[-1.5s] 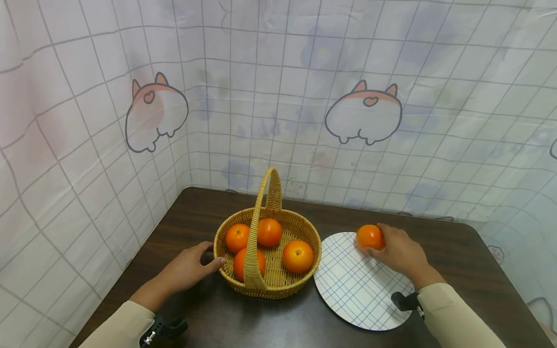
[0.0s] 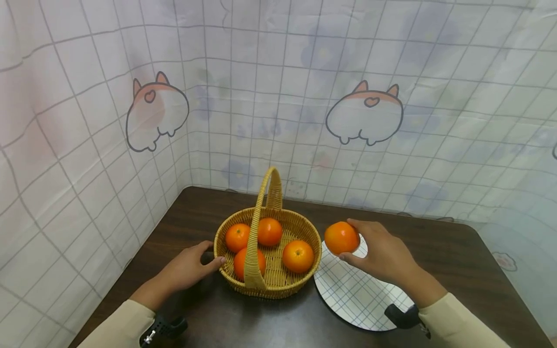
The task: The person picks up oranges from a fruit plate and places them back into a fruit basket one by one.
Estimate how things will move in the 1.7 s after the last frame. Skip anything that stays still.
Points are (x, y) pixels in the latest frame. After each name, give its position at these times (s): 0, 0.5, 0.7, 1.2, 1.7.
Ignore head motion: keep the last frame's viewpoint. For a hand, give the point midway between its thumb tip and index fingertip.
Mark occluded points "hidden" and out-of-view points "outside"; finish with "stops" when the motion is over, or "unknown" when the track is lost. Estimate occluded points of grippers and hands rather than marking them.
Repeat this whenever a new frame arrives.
orange: (342, 239) (323, 243) (315, 247) (297, 257) (286, 263)
right hand: (341, 237) (322, 241) (315, 244) (299, 252) (290, 259)

